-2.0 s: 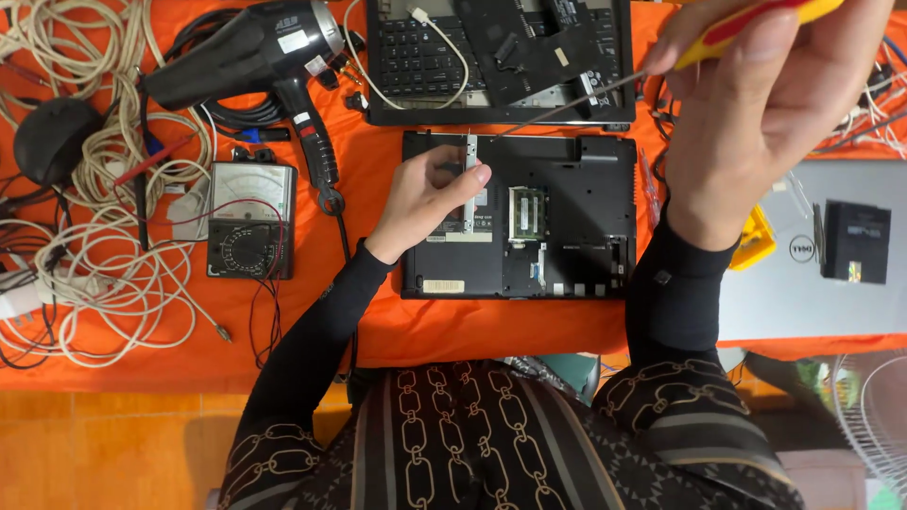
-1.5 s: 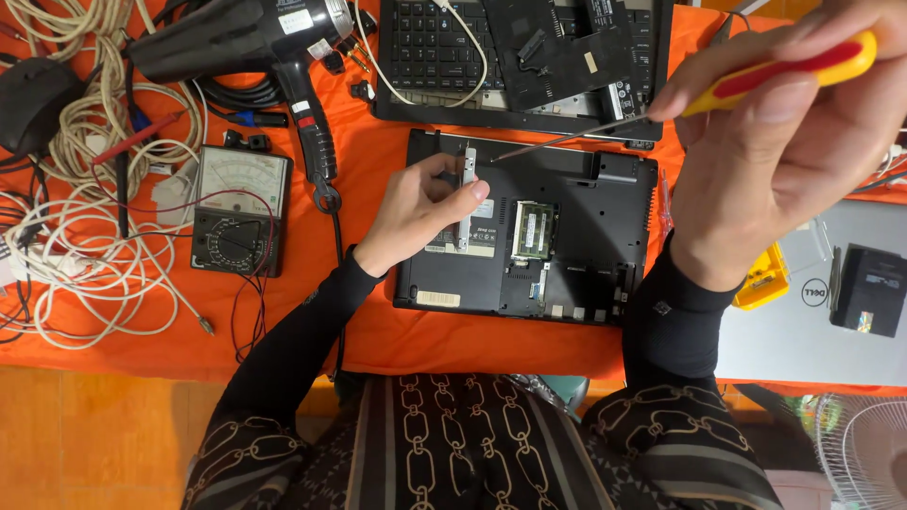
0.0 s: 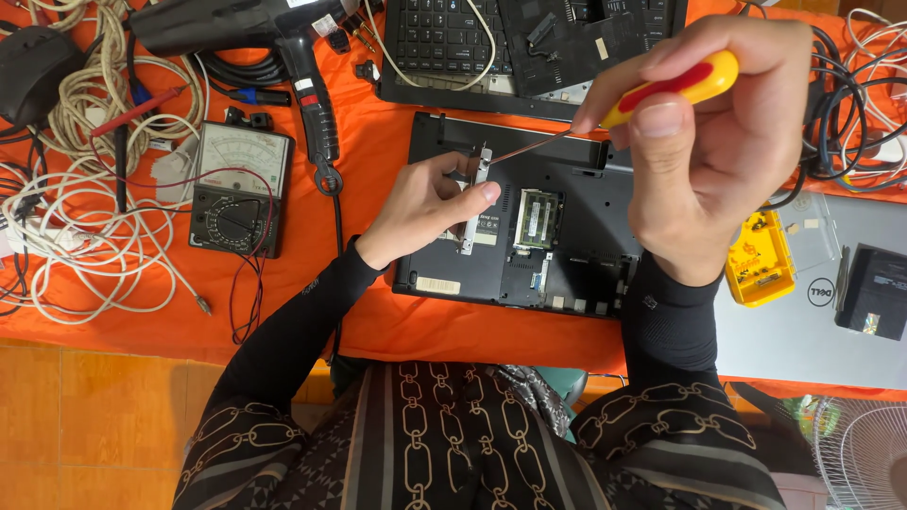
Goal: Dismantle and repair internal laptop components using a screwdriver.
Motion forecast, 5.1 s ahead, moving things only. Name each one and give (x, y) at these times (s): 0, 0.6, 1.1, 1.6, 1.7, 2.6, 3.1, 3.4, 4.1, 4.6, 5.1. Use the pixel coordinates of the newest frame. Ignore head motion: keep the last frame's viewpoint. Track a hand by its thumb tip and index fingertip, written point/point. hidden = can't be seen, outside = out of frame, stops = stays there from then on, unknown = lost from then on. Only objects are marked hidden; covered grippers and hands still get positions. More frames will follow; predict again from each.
hard drive in metal caddy: (475, 201) (475, 201) (473, 197) (469, 193) (467, 197) (466, 186) (465, 186) (466, 189) (467, 186) stops
yellow and red screwdriver: (609, 120) (579, 136) (564, 139) (556, 142) (553, 146) (562, 139) (558, 135) (559, 128) (557, 130) (555, 122) (547, 125)
left hand: (491, 191)/(484, 185) (491, 193)/(484, 186) (488, 187)/(480, 185) (488, 181)/(477, 185) (487, 181)/(476, 187) (484, 171)/(475, 180) (484, 172)/(477, 179) (486, 174)/(479, 180) (486, 173)/(479, 178) (483, 168)/(469, 168) (479, 169)/(470, 167)
right hand: (652, 111)/(681, 84) (578, 137)/(651, 84) (582, 134)/(587, 80) (551, 139)/(552, 86) (541, 154)/(556, 108) (558, 145)/(555, 91) (549, 149)/(553, 90) (551, 138)/(567, 80) (560, 126)/(563, 67) (558, 122)/(548, 68) (542, 122)/(561, 67)

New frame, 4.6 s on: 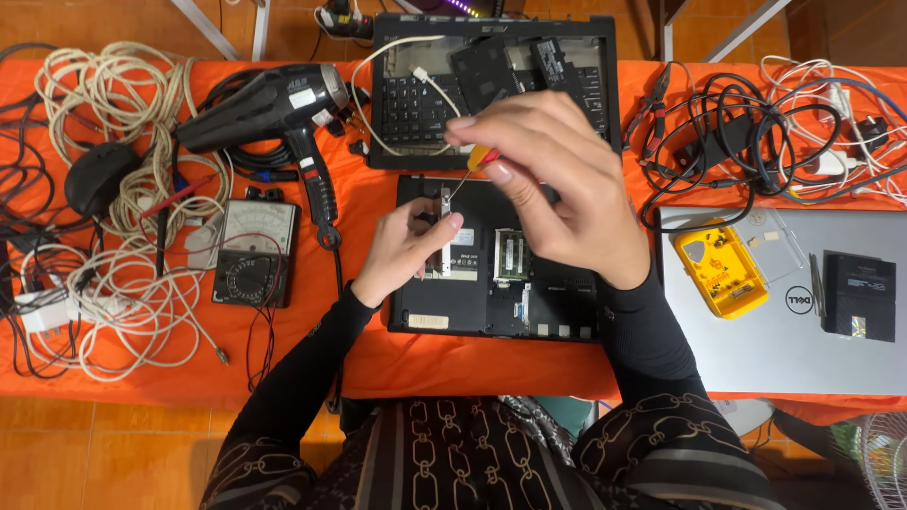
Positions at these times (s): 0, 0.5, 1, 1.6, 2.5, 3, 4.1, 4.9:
hard drive in metal caddy: (445, 234) (443, 232) (445, 233) (446, 231) (409, 198) (414, 208) stops
yellow and red screwdriver: (473, 164) (470, 167) (470, 169) (473, 171) (463, 151) (472, 176) (471, 184) (480, 183)
left hand: (456, 219)/(448, 222) (454, 220)/(449, 222) (455, 220)/(450, 220) (457, 220)/(452, 218) (410, 186)/(421, 170) (408, 219)/(433, 177) (423, 218)/(433, 183) (431, 216)/(432, 181)
right hand: (478, 165)/(459, 129) (469, 167)/(468, 128) (467, 170)/(469, 142) (467, 173)/(475, 147) (431, 227)/(420, 120) (426, 267)/(397, 153) (426, 265)/(400, 156) (437, 259)/(402, 156)

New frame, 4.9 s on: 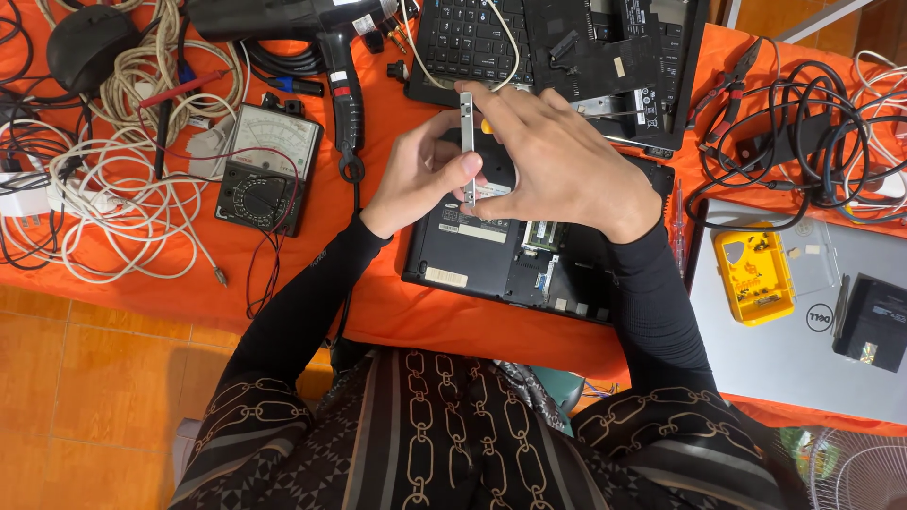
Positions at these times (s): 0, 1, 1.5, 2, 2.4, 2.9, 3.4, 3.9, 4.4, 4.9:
yellow and red screwdriver: (546, 133) (535, 87) (704, 56) (768, 73) (809, 59) (903, 193) (871, 358) (814, 389) (824, 382) (813, 376)
left hand: (477, 160)/(480, 120) (471, 151)/(474, 119) (473, 145)/(479, 121) (471, 141)/(480, 125) (471, 136)/(480, 123) (466, 135)/(479, 123) (476, 140)/(484, 123) (478, 144)/(485, 131) (483, 148)/(490, 133) (485, 149)/(492, 135)
right hand: (476, 210)/(462, 83) (530, 119)/(528, 14) (659, 57)/(701, 29) (711, 70)/(766, 36) (794, 69)/(830, 33) outside outside (861, 440)/(848, 422) (861, 426)/(867, 416) (860, 423)/(849, 409)

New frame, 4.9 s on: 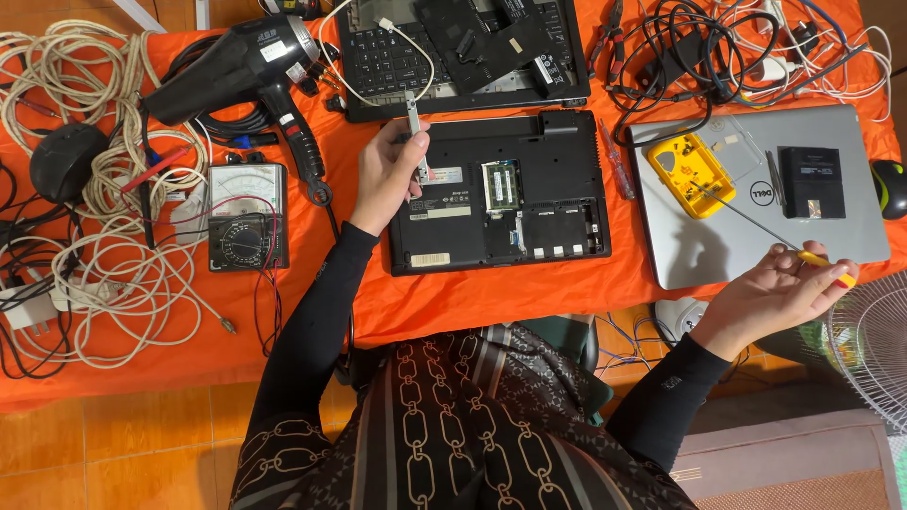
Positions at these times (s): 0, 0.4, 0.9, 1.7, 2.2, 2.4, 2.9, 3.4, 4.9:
yellow and red screwdriver: (791, 248) (782, 254) (822, 260) (797, 225) (763, 226) (760, 223) (775, 231) (780, 232) (787, 225)
right hand: (846, 271)/(834, 266) (837, 273)/(826, 269) (879, 290)/(872, 285) (829, 236)/(836, 239) (783, 229)/(790, 238) (777, 228)/(783, 235) (803, 237)/(804, 246) (814, 239)/(812, 246) (820, 234)/(826, 235)

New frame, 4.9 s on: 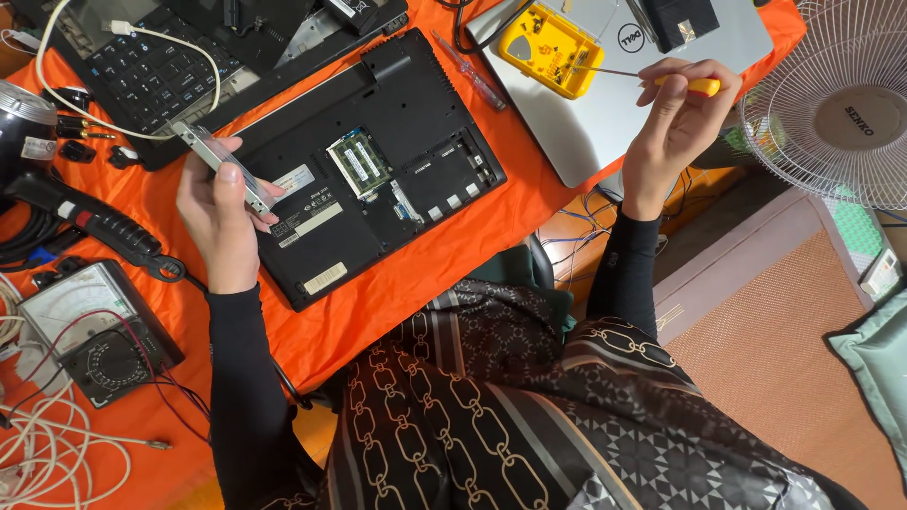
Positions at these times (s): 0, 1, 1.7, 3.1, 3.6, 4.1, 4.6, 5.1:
hard drive in metal caddy: (222, 169) (234, 173) (245, 174) (223, 177) (230, 177) stops
yellow and red screwdriver: (646, 78) (645, 66) (614, 66) (437, 74) (416, 128) stops
left hand: (227, 162)/(236, 140) (239, 169)/(246, 147) (251, 173)/(246, 158) (221, 173)/(237, 160) (228, 174)/(237, 160) stops
right hand: (678, 76)/(685, 73) (684, 66)/(691, 64) (657, 61)/(663, 64) (461, 43)/(471, 40) (419, 123)/(435, 107) stops

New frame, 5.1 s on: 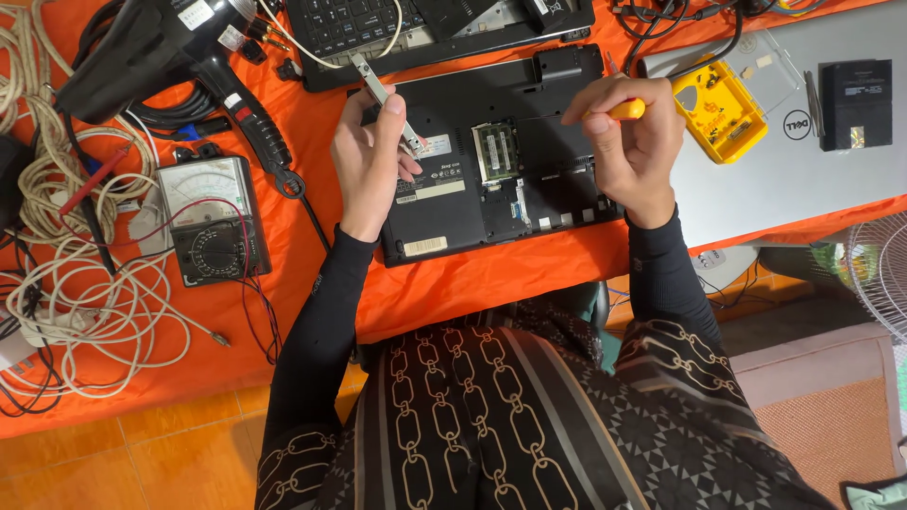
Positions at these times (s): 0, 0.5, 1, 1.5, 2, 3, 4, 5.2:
hard drive in metal caddy: (387, 102) (386, 104) (384, 105) (382, 105) (385, 112) (372, 129) (372, 134) (375, 136)
yellow and red screwdriver: (584, 115) (604, 103) (613, 96) (621, 89) (616, 64) (641, 60) stops
left hand: (393, 99)/(392, 91) (390, 100)/(393, 93) (391, 103)/(393, 92) (387, 101)/(389, 91) (388, 106)/(391, 98) (381, 121)/(383, 108) stops
right hand: (591, 114)/(609, 104) (614, 100)/(631, 95) (624, 87)/(640, 84) (634, 85)/(648, 78) (640, 37)/(650, 41) (701, 21)/(694, 31) stops

